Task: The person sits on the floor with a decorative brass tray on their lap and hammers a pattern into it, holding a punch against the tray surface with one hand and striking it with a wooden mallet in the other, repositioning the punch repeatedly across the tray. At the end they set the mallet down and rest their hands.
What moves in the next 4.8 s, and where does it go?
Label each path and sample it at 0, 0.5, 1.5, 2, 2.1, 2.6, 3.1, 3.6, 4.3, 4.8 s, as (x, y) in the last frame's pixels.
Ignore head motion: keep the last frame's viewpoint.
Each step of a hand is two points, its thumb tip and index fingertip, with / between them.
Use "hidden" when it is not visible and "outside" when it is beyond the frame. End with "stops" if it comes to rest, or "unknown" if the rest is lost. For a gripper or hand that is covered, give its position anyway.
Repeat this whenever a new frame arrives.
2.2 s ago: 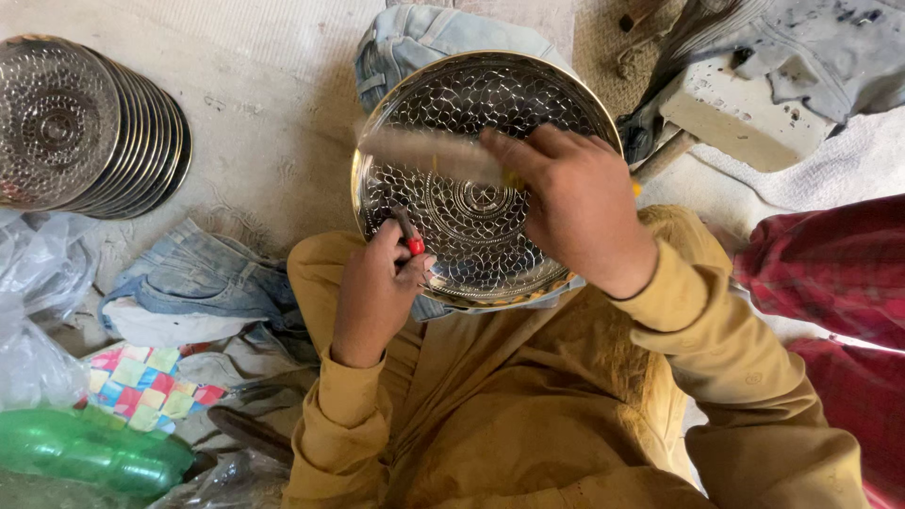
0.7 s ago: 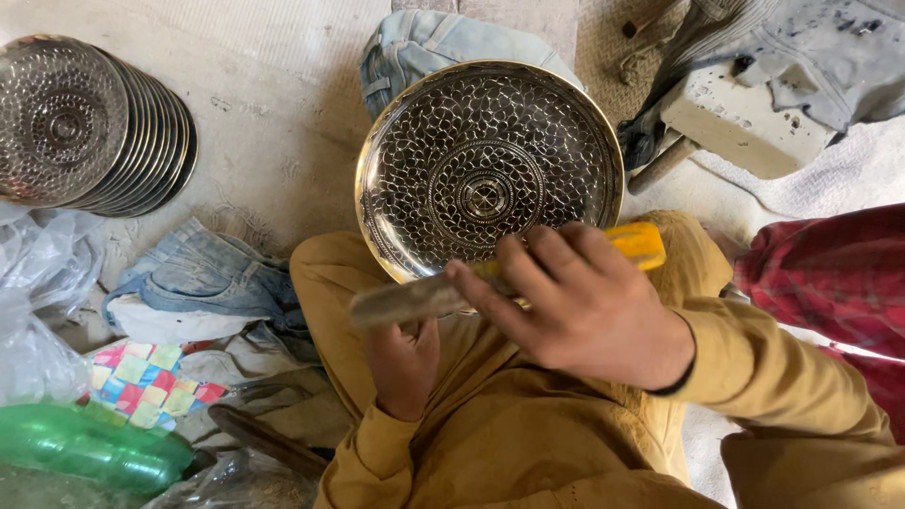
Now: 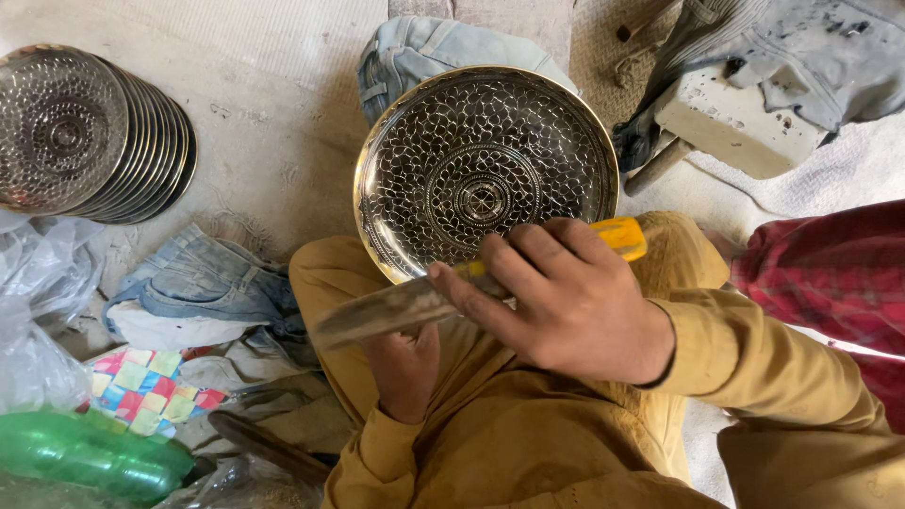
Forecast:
patterned brass tray: (485, 185) (485, 185) (485, 185) (485, 185) (485, 185) (485, 185) (485, 185) (485, 185) (506, 198) (498, 154)
wooden mallet stick with yellow handle: (484, 280) (492, 261) (489, 233) (489, 209) (498, 218) (498, 197) (510, 206) (549, 242) (650, 233) (640, 211)
metal punch with red end: hidden hidden (426, 294) (428, 279) (431, 279) (440, 276) (447, 277) (453, 283) (391, 273) (370, 228)
left hand: (429, 310)/(416, 294) (429, 299)/(422, 290) (445, 299)/(433, 294) (453, 292)/(437, 289) (455, 291)/(441, 285) (461, 292)/(444, 282) (462, 296)/(448, 279) (468, 304)/(455, 289) (411, 273)/(402, 266) (389, 232)/(377, 227)
right hand: (492, 302)/(440, 269) (484, 281)/(447, 236) (496, 243)/(449, 215) (520, 218)/(462, 184) (521, 224)/(468, 200) (538, 220)/(480, 174) (555, 227)/(492, 183) (589, 260)/(530, 219) (611, 257)/(640, 215) (588, 214)/(606, 216)

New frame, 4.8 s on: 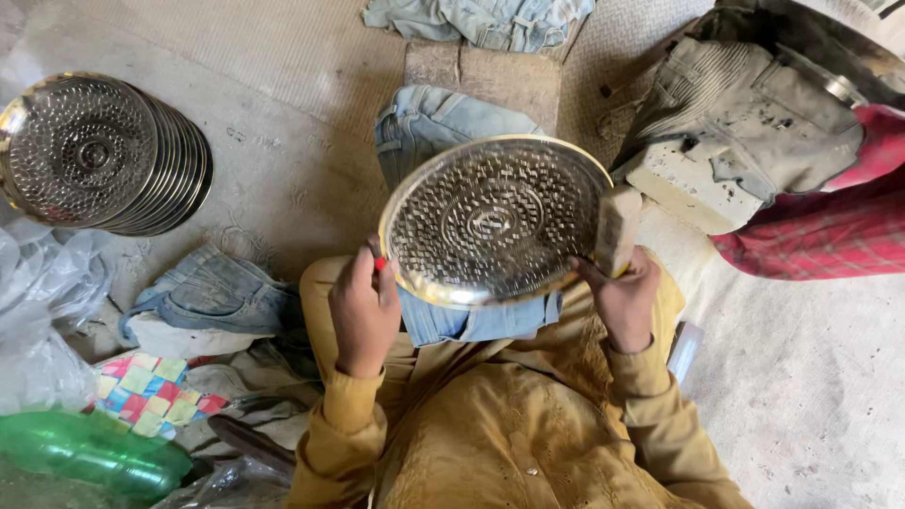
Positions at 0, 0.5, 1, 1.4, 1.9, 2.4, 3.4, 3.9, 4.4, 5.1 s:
patterned brass tray: (495, 222) (485, 210) stops
wooden mallet stick with yellow handle: (612, 254) (590, 258) (557, 280) (507, 291) (488, 300) (491, 295) (482, 279) (466, 266) (475, 240) (487, 238)
metal punch with red end: (378, 259) (363, 268) (406, 297) hidden hidden hidden hidden (407, 293) (412, 276) (417, 272)
left hand: (395, 263)/(384, 258) (376, 266)/(365, 245) (424, 298)/(409, 296) (421, 311)/(396, 290) (430, 313)/(420, 304) (425, 314)/(409, 299) (427, 300)/(413, 289) (425, 287)/(415, 274) (432, 283)/(422, 275) (437, 279)/(426, 274)
right hand: (568, 254)/(584, 257) (554, 261)/(570, 247) (555, 304)/(553, 248) (545, 320)/(507, 269) (513, 305)/(466, 284) (502, 312)/(458, 279) (490, 294)/(448, 259) (486, 279)/(439, 239) (493, 252)/(454, 218) (494, 240)/(455, 212)

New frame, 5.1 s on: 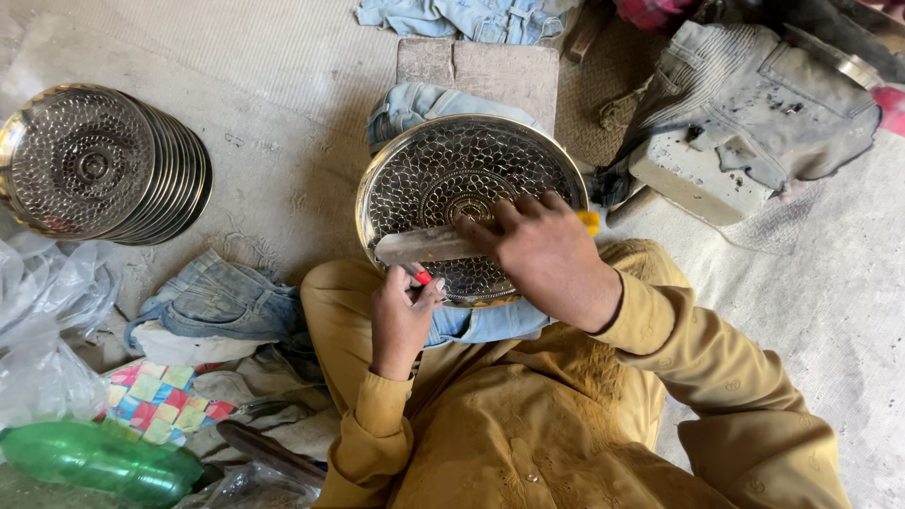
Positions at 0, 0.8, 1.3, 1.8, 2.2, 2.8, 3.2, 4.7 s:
wooden mallet stick with yellow handle: (486, 238) (476, 219) (485, 224) (496, 224) (507, 246) (547, 269) (507, 276) (459, 276)
metal punch with red end: (419, 273) (422, 269) (424, 268) (429, 265) (372, 279) (345, 259) (395, 289) hidden
left hand: (439, 280)/(427, 275) (442, 280)/(429, 271) (440, 279)/(431, 268) (448, 278)/(435, 273) (389, 278)/(377, 273) (362, 250)/(347, 246) (414, 288)/(397, 285) (415, 293)/(400, 283)
right hand: (493, 239)/(453, 213) (502, 226)/(453, 190) (500, 233)/(457, 204) (514, 230)/(467, 211) (545, 272)/(510, 209) (530, 300)/(544, 254) (540, 299)/(504, 243) (478, 291)/(423, 253)

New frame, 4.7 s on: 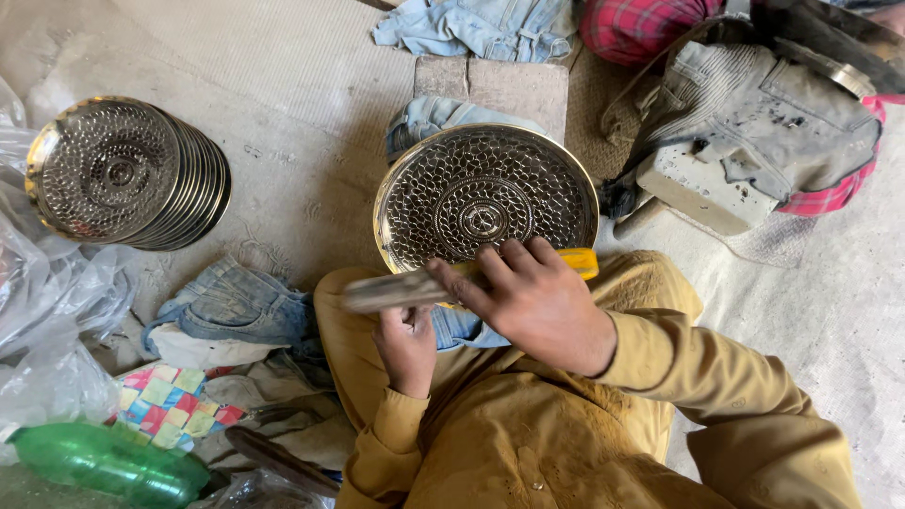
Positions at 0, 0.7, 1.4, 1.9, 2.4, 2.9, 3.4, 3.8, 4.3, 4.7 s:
wooden mallet stick with yellow handle: (472, 279) (474, 240) (495, 223) (505, 237) (528, 267) (508, 271) (471, 303) (462, 292) (479, 269) (495, 251)
metal punch with red end: hidden (419, 276) (431, 265) (437, 268) (369, 265) (407, 296) (411, 298) (415, 292) (419, 285) (422, 280)
left hand: (426, 299)/(412, 289) (435, 283)/(424, 277) (451, 278)/(436, 270) (455, 280)/(442, 272) (385, 262)/(373, 257) (427, 293)/(410, 294) (433, 300)/(417, 296) (425, 306)/(410, 289) (431, 292)/(415, 279) (440, 283)/(423, 283)
right hand: (491, 294)/(439, 256) (497, 251)/(457, 212) (525, 234)/(472, 199) (524, 255)/(478, 215) (523, 292)/(518, 236) (545, 295)/(499, 242) (497, 313)/(439, 290) (487, 305)/(433, 271) (497, 282)/(444, 246) (499, 259)/(458, 226)

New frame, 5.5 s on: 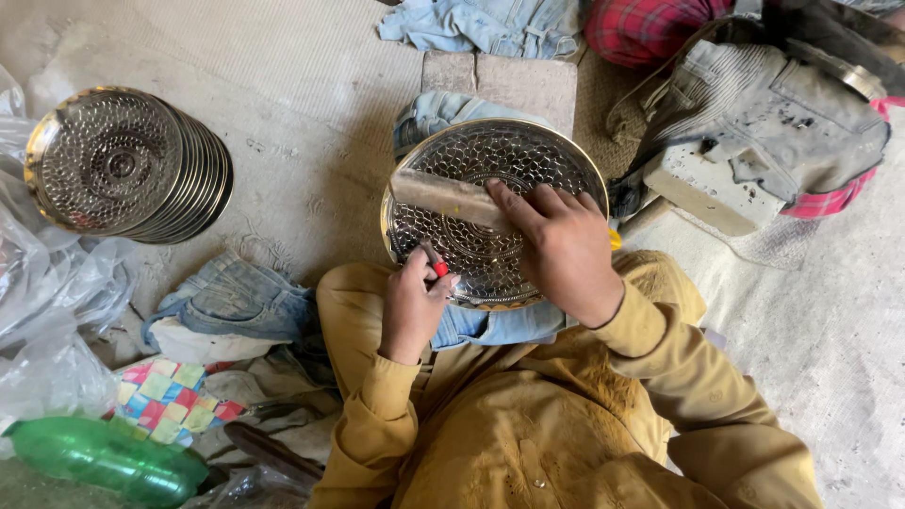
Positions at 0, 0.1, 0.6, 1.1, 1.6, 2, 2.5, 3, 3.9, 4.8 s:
wooden mallet stick with yellow handle: (502, 212) (520, 230) (546, 255) (557, 270) (500, 279) (493, 281) (473, 290) (491, 268) (491, 224) (512, 224)
metal punch with red end: (436, 262) (440, 263) (391, 276) (381, 281) hidden hidden hidden hidden (422, 266) (442, 265)
left hand: (455, 277)/(437, 269) (457, 276)/(441, 268) (402, 275)/(396, 271) (396, 270)/(382, 265) (422, 301)/(410, 285) (421, 298)/(410, 284) (427, 302)/(419, 292) (429, 293)/(412, 281) (439, 276)/(427, 267) (456, 279)/(443, 266)
right hand: (525, 226)/(493, 181) (527, 239)/(484, 211) (562, 282)/(542, 222) (553, 293)/(557, 240) (532, 289)/(480, 252) (503, 290)/(455, 253) (495, 301)/(439, 267) (495, 275)/(450, 241) (514, 248)/(479, 194) (529, 237)/(487, 199)

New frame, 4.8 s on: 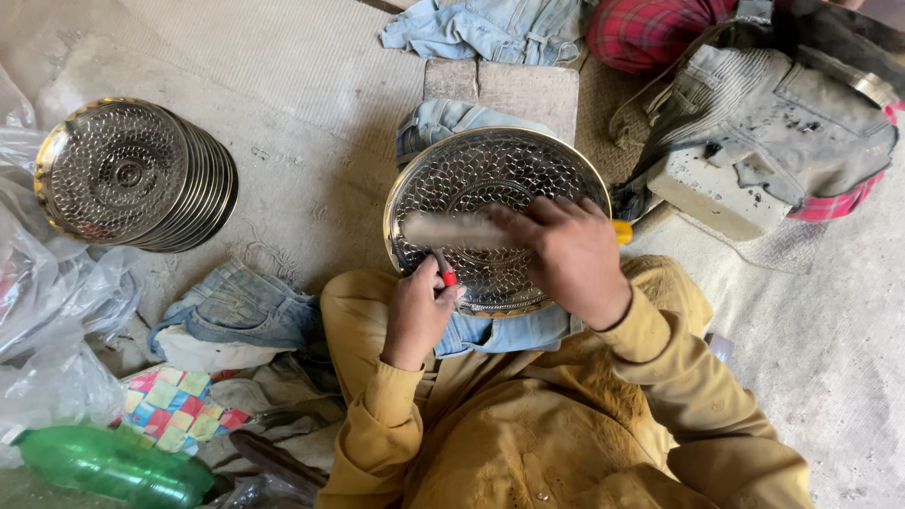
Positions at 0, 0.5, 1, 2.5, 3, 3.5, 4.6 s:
wooden mallet stick with yellow handle: (515, 230) (557, 296) (554, 297) (463, 297) (494, 266) (489, 242) (518, 245)
metal punch with red end: (445, 271) (391, 273) (412, 295) hidden (426, 293) (429, 275) (445, 273)
left hand: (460, 286)/(447, 273) (404, 275)/(396, 266) (434, 294)/(415, 291) (433, 312)/(420, 298) (442, 293)/(430, 286) (450, 285)/(434, 281) (457, 283)/(448, 273)
right hand: (532, 243)/(489, 206) (530, 315)/(542, 296) (530, 315)/(542, 296) (500, 288)/(496, 270) (509, 258)/(524, 253) (516, 234)/(520, 230) (555, 239)/(536, 225)

